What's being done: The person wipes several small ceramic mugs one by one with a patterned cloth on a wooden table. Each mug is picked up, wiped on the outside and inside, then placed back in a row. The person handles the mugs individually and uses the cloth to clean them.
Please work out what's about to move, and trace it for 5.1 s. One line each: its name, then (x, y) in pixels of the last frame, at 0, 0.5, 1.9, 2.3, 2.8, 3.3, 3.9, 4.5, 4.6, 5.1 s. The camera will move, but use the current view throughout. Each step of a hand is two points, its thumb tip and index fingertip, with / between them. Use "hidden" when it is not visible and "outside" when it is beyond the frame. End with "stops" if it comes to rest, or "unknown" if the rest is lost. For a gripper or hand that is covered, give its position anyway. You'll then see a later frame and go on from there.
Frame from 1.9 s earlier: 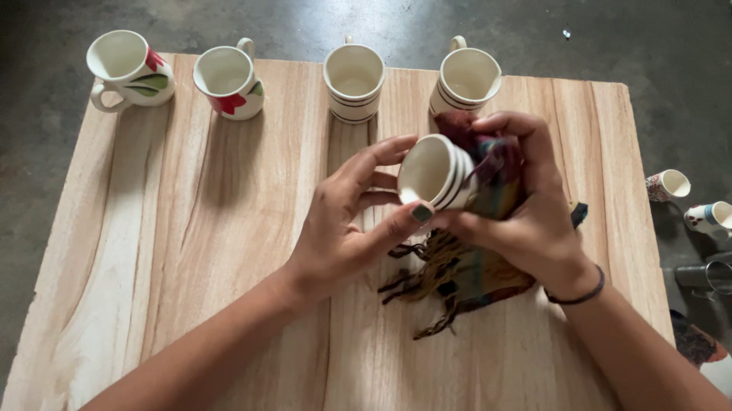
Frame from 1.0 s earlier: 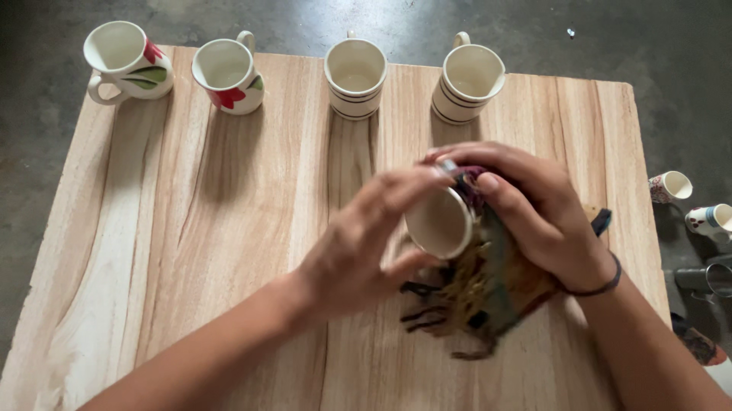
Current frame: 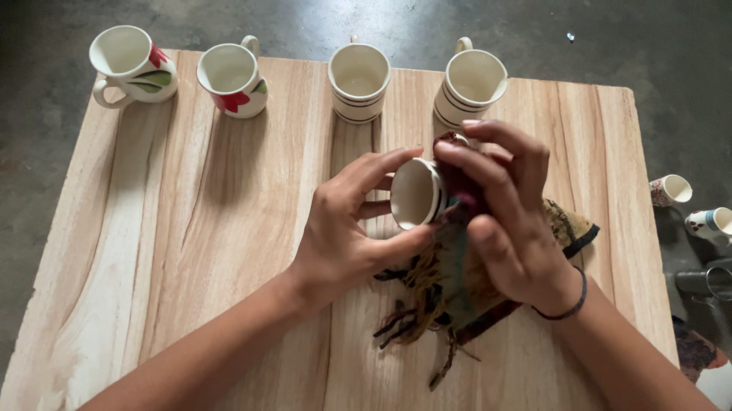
white mug with dark stripes: (426, 193) (437, 219) (422, 192) (426, 193) (416, 179) (425, 192) (392, 149) (398, 163) (402, 162) (406, 161)
multicolored fringed cloth: (471, 260) (476, 281) (488, 217) (488, 235) (474, 221) (479, 234) (470, 215) (444, 243) (449, 238) (455, 247)
left hand: (430, 228)/(421, 148) (438, 257)/(438, 174) (423, 228)/(373, 101) (430, 232)/(378, 104) (420, 215)/(356, 91) (404, 225)/(371, 108) (384, 177)/(320, 77) (401, 191)/(372, 101) (401, 200)/(387, 116) (416, 207)/(397, 117)
right hand: (484, 218)/(452, 148) (462, 219)/(439, 185) (474, 196)/(471, 132) (471, 172)/(475, 157) (473, 197)/(463, 146) (480, 185)/(493, 162) (497, 183)/(506, 148) (452, 227)/(449, 172) (469, 213)/(461, 158) (483, 219)/(488, 181)

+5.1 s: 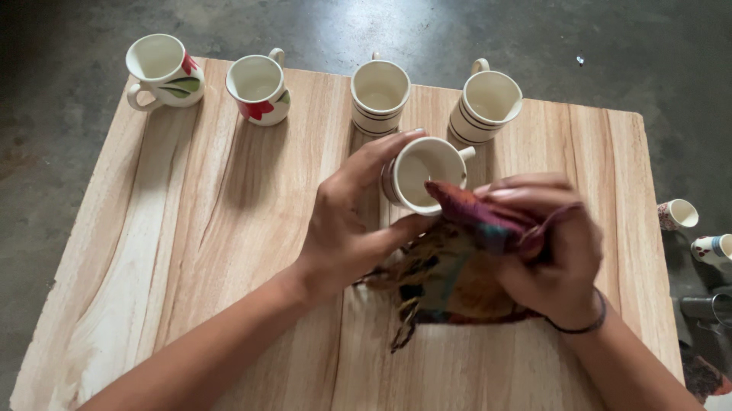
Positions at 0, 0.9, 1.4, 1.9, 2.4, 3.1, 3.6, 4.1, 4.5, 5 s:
white mug with dark stripes: (424, 176) (426, 203) (413, 204) (414, 204) (412, 209) (432, 210) (427, 185) (431, 192) (433, 183) (407, 196)
multicolored fringed cloth: (469, 260) (465, 265) (457, 257) (476, 237) (476, 206) (478, 234) (481, 216) (486, 225) (484, 220) (462, 206)
left hand: (432, 220)/(418, 133) (424, 238)/(451, 171) (440, 243)/(446, 173) (432, 238)/(436, 154) (438, 251)/(435, 170) (433, 223)/(451, 191) (420, 200)/(406, 125) (426, 230)/(419, 135) (428, 220)/(415, 134) (403, 184)/(400, 155)
right hand: (497, 234)/(504, 199) (468, 221)/(483, 200) (440, 267)/(444, 218) (456, 231)/(448, 205) (464, 235)/(448, 224) (470, 234)/(473, 206) (461, 215)/(478, 194) (477, 220)/(487, 191) (486, 211)/(493, 176) (459, 220)/(462, 209)

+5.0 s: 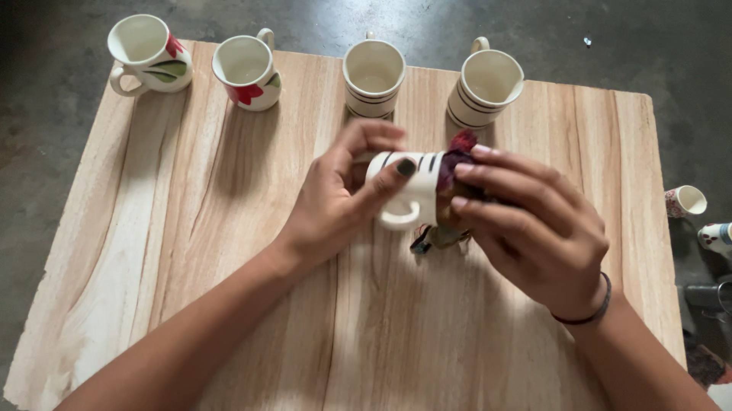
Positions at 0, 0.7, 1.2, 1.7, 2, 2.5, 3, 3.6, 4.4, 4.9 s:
white mug with dark stripes: (406, 186) (424, 184) (421, 171) (420, 170) (432, 161) (448, 166) (456, 158) (455, 159) (436, 165) (437, 171)
multicolored fringed cloth: (463, 196) (470, 224) (483, 213) (487, 209) (496, 200) (518, 207) (516, 200) (523, 197) (506, 207) (500, 222)
left hand: (402, 174)/(399, 144) (432, 217)/(412, 135) (434, 213)/(404, 127) (407, 184)/(407, 120) (387, 164)/(409, 127) (412, 209)/(417, 122) (433, 208)/(417, 104) (431, 213)/(412, 103) (401, 195)/(413, 127) (424, 216)/(418, 118)
right hand: (460, 211)/(463, 199) (467, 214)/(475, 191) (464, 246)/(470, 168) (470, 215)/(470, 172) (465, 210)/(495, 172) (490, 211)/(517, 178) (499, 201)/(529, 165) (494, 208)/(528, 171) (475, 211)/(496, 178) (497, 194)/(492, 163)

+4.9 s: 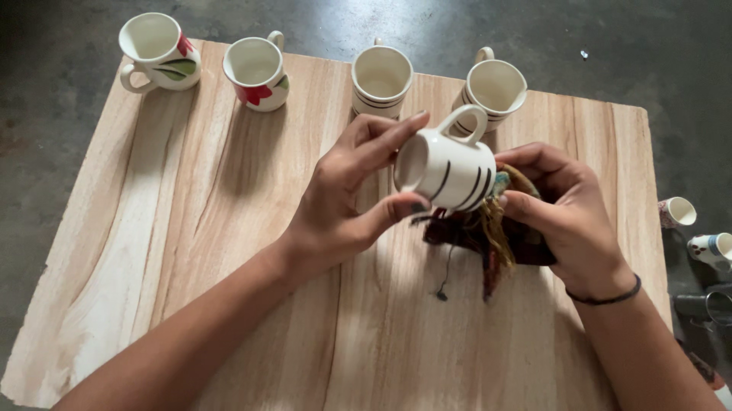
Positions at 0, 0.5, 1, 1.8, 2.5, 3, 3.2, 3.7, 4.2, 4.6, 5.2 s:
white mug with dark stripes: (445, 170) (432, 164) (431, 173) (458, 153) (445, 162) (443, 169) (440, 165) (434, 171) (452, 164) (454, 161) (461, 150)
multicolored fringed cloth: (503, 223) (495, 203) (490, 209) (515, 197) (509, 200) (497, 222) (495, 211) (499, 199) (524, 194) (513, 205) (517, 199)
left hand: (432, 214)/(427, 118) (378, 142)/(411, 131) (402, 170)/(410, 133) (415, 171)/(426, 154) (416, 199)/(424, 115) (416, 208)/(431, 114) (409, 206)/(428, 110) (406, 165)/(414, 104) (411, 179)/(424, 133) (426, 207)/(427, 110) (429, 195)/(414, 95)
right hand: (500, 195)/(496, 164) (474, 214)/(494, 177) (462, 220)/(481, 187) (493, 200)/(522, 168) (480, 205)/(505, 168) (477, 212)/(480, 139) (473, 212)/(479, 155) (464, 209)/(483, 160) (491, 203)/(532, 160) (499, 187)/(521, 156) (511, 180)/(530, 153)

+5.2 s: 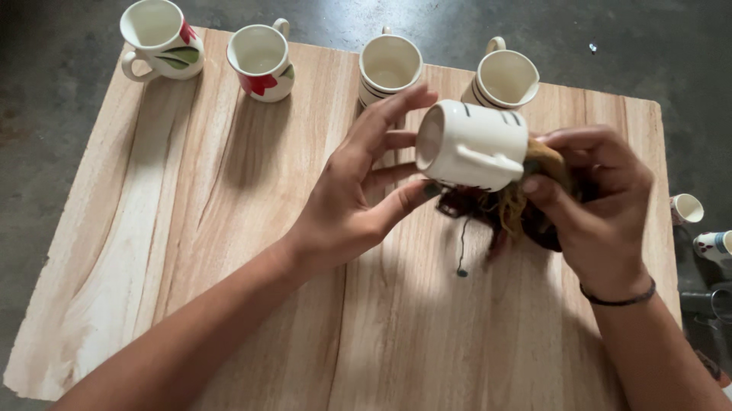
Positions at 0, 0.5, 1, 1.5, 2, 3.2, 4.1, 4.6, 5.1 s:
white mug with dark stripes: (471, 145) (444, 168) (442, 168) (450, 164) (453, 160) (441, 171) (452, 158) (449, 164) (454, 171)
multicolored fringed cloth: (526, 196) (510, 196) (508, 196) (519, 194) (516, 201) (504, 201) (510, 204) (516, 200) (515, 207)
left hand: (438, 191)/(424, 88) (422, 159)/(429, 145) (425, 166)/(428, 139) (442, 195)/(431, 114) (443, 197)/(436, 118) (422, 161)/(430, 139) (442, 194)/(420, 105) (430, 174)/(435, 141) (435, 210)/(446, 136)
right hand: (520, 177)/(541, 149) (489, 209)/(517, 174) (488, 205)/(512, 175) (492, 200)/(520, 163) (494, 192)/(522, 159) (486, 215)/(519, 185) (510, 174)/(518, 161) (500, 191)/(524, 164) (508, 175)/(516, 160)

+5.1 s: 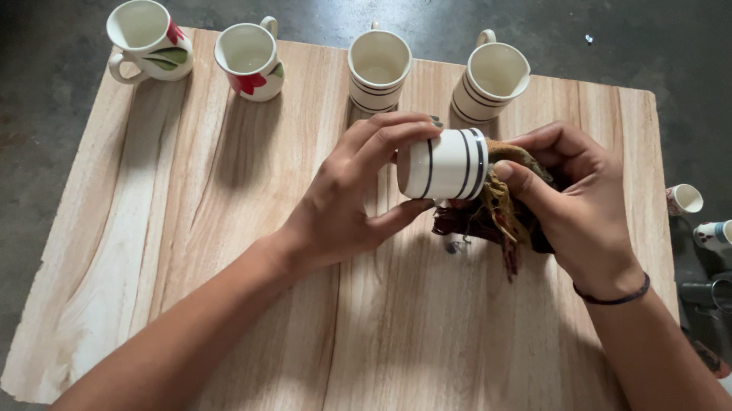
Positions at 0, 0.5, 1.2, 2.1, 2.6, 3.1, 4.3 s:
white mug with dark stripes: (443, 164) (420, 138) (411, 135) (414, 159) (423, 179) (418, 178) (406, 179)
multicolored fringed cloth: (506, 200) (503, 183) (501, 166) (482, 181) (483, 182) (458, 193) (475, 218)
left hand: (425, 205)/(433, 130) (407, 185)/(407, 106) (413, 176)/(388, 87) (436, 199)/(367, 73) (420, 224)/(376, 79) (416, 213)/(379, 75) (446, 205)/(345, 66)
right hand: (498, 168)/(505, 153) (519, 155)/(527, 143) (517, 175)/(529, 125) (458, 207)/(495, 132) (495, 188)/(499, 140) (468, 203)/(469, 160) (484, 201)/(475, 164)

